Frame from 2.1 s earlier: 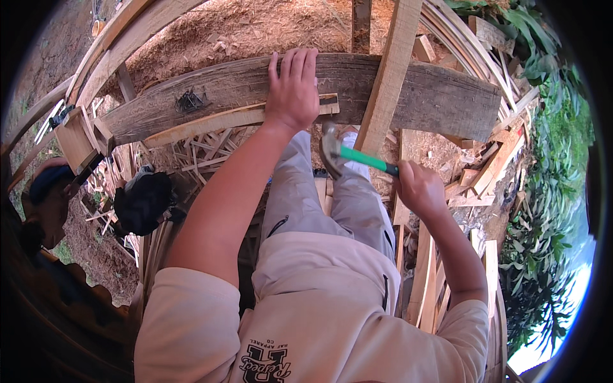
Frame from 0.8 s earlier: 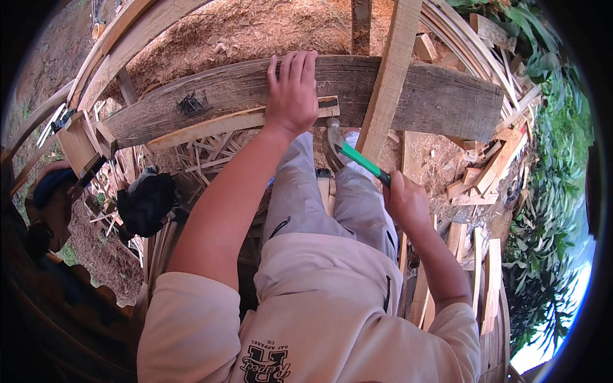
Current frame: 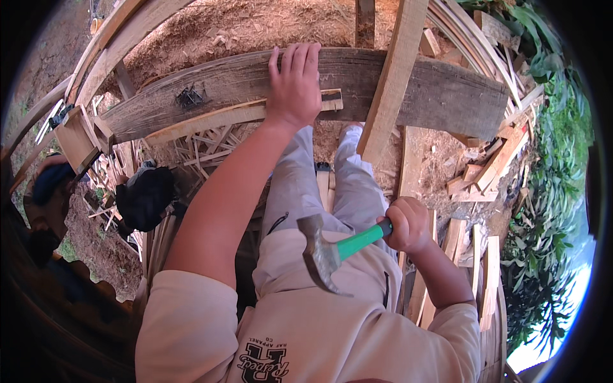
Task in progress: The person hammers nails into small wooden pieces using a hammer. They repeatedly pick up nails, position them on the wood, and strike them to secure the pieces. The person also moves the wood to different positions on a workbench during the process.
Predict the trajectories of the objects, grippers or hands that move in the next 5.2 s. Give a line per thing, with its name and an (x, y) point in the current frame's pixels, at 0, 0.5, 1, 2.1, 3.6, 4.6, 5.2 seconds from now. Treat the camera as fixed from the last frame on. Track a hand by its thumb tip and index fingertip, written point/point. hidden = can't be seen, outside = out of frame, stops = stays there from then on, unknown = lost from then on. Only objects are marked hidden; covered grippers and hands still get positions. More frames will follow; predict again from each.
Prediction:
green-handled claw hammer: (350, 246) (354, 174) (349, 219) (417, 197) (436, 164) (447, 155) (420, 169)
long wooden piece with dark-striped end: (242, 113) (242, 120) (242, 118) (237, 120) (226, 141) (239, 152) (283, 159)
left hand: (316, 84)/(318, 54) (313, 84)/(316, 55) (314, 77)/(317, 48) (319, 82)/(317, 56) (261, 111)/(278, 117) (284, 153)/(288, 118) (283, 175)/(284, 133)
right hand: (383, 210)/(388, 206) (385, 197)/(391, 196) (381, 204)/(389, 202) (405, 231)/(409, 231) (403, 186)/(394, 196) (409, 163)/(405, 176) (402, 156)/(400, 165)

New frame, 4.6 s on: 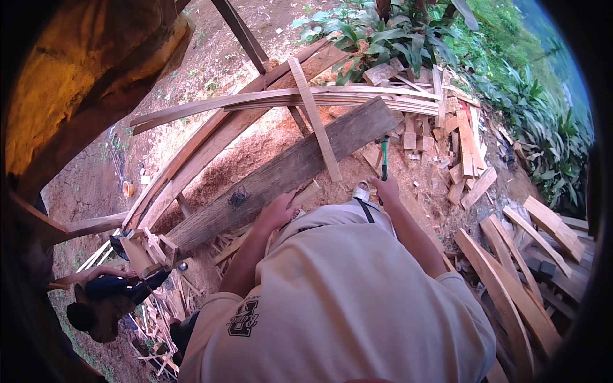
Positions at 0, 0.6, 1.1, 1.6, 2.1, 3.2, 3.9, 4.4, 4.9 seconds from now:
green-handled claw hammer: (385, 154) (391, 183) (416, 175) (440, 199) (432, 195) (423, 177) (405, 135) (409, 122) (411, 128)
long wooden piece with dark-striped end: (273, 218) (294, 196) (291, 191) (327, 164) (268, 204) (365, 135) (370, 136) (402, 136) (325, 167)
pale wooden slat: (315, 117) (315, 117) (314, 113) (309, 109) (297, 102) stops
left hand: (298, 207)/(293, 190) (297, 203)/(289, 183) (333, 169)/(316, 156) (335, 174)/(317, 173) (300, 171)/(289, 166) (369, 143)/(353, 137) (373, 145)/(358, 142) (403, 145)/(390, 141) (372, 150)/(361, 145)
right hand: (371, 177)/(376, 186) (374, 184)/(377, 190) (399, 182)/(402, 188) (426, 201)/(429, 208) (419, 201)/(422, 206) (405, 182)/(409, 189) (378, 153)/(392, 151) (392, 149)/(395, 147) (391, 153)/(401, 151)

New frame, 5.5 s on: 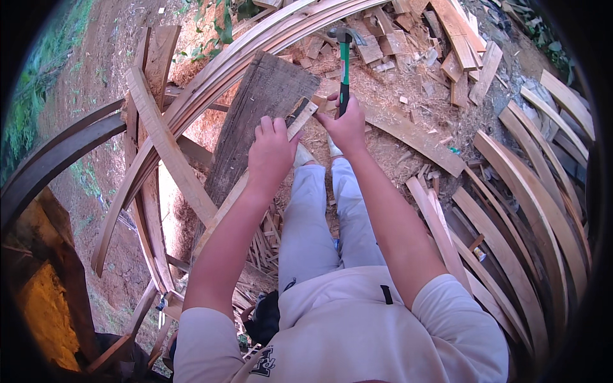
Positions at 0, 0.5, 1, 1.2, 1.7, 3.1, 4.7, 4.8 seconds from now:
green-handled claw hammer: (345, 65) (336, 69) (335, 68) (338, 69) (347, 70) (361, 73) (382, 74) (383, 73)
long wooden piece with dark-striped end: (243, 182) (242, 190) (244, 182) (246, 181) (250, 179) (264, 172) (271, 170) (271, 169)
short wooden post: (321, 102) (328, 113) (315, 109) (315, 109) (315, 106) (324, 104) (347, 98) (348, 96)
left hand: (299, 135)/(280, 131) (300, 144)/(283, 134) (295, 133)/(284, 114) (307, 122)/(294, 103) (312, 120)/(298, 104) (327, 115)/(313, 99) (344, 114)/(330, 92) (344, 114)/(330, 93)
right hand: (315, 115)/(333, 101) (323, 125)/(336, 107) (307, 117)/(324, 109) (308, 115)/(325, 107) (311, 114)/(326, 107) (323, 111)/(333, 105) (339, 103)/(351, 99) (339, 102)/(351, 98)

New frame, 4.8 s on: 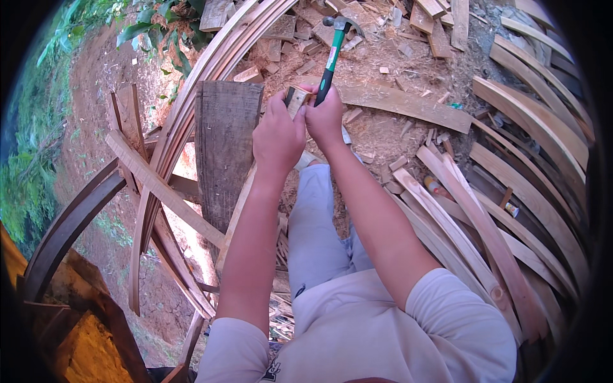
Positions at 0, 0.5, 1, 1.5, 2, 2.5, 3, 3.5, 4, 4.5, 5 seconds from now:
green-handled claw hammer: (334, 52) (376, 104) (349, 118) (378, 112) (349, 115) (330, 80) (312, 87) (334, 80) (341, 91) (356, 96) (360, 78)
long wooden piece with dark-striped end: (248, 187) (257, 190) (256, 189) (265, 183) (257, 191) (267, 192) (271, 195) (289, 195) (288, 200) (270, 190) (264, 188)
left hand: (302, 110)/(283, 94) (317, 109)/(298, 95) (314, 103)/(294, 90) (322, 101)/(302, 88) (316, 113)/(297, 98) (329, 109)/(313, 104) (329, 105)/(320, 97) (333, 113)/(319, 109) (330, 118)/(319, 110) (321, 111)/(305, 104) (314, 120)/(297, 107)
right hand: (300, 98)/(311, 89) (383, 153)/(386, 153) (372, 168)/(374, 148) (377, 176)/(381, 155) (371, 171)/(372, 153) (353, 147)/(355, 142) (344, 146)/(346, 142) (362, 141)/(362, 140) (364, 152)/(365, 151) (369, 151)/(375, 146) (342, 134)/(354, 117)

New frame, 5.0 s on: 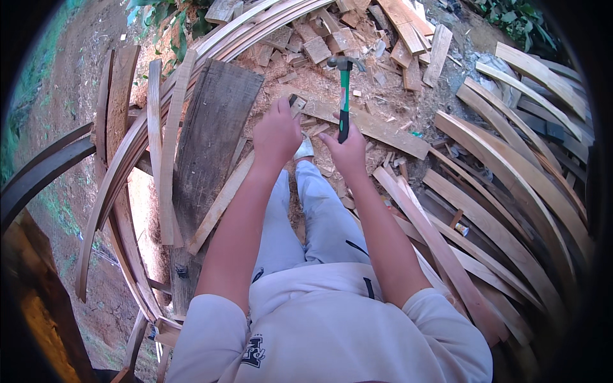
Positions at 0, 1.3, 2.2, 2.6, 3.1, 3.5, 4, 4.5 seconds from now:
green-handled claw hammer: (345, 91) (307, 74) (351, 131) (344, 129) (344, 132) (370, 148) (363, 139) (340, 133)
right hand: (320, 136)/(332, 123) (291, 116)/(295, 105) (349, 160)/(351, 150) (346, 175)/(348, 161) (346, 175)/(352, 164) (356, 182)/(359, 173) (355, 183)/(360, 173) (350, 175)/(355, 169)

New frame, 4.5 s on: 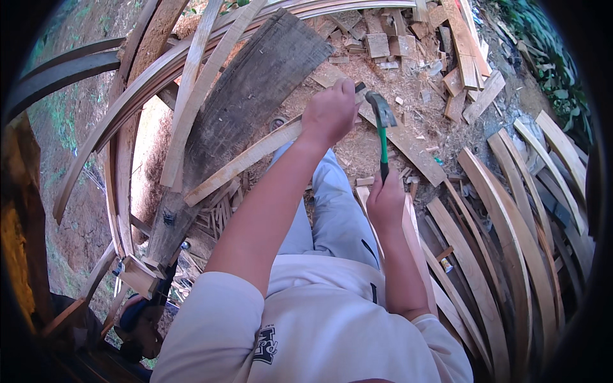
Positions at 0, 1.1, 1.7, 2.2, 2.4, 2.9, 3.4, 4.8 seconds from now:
green-handled claw hammer: (382, 134) (372, 134) (378, 136) (374, 136) (419, 168) (379, 137) (396, 140) (380, 127)
left hand: (359, 107)/(347, 95) (358, 106)/(348, 91) (358, 111)/(348, 97) (358, 109)/(347, 95) (356, 115)/(347, 102) (350, 110)/(352, 89) (346, 117)/(340, 96) (348, 112)/(336, 95)

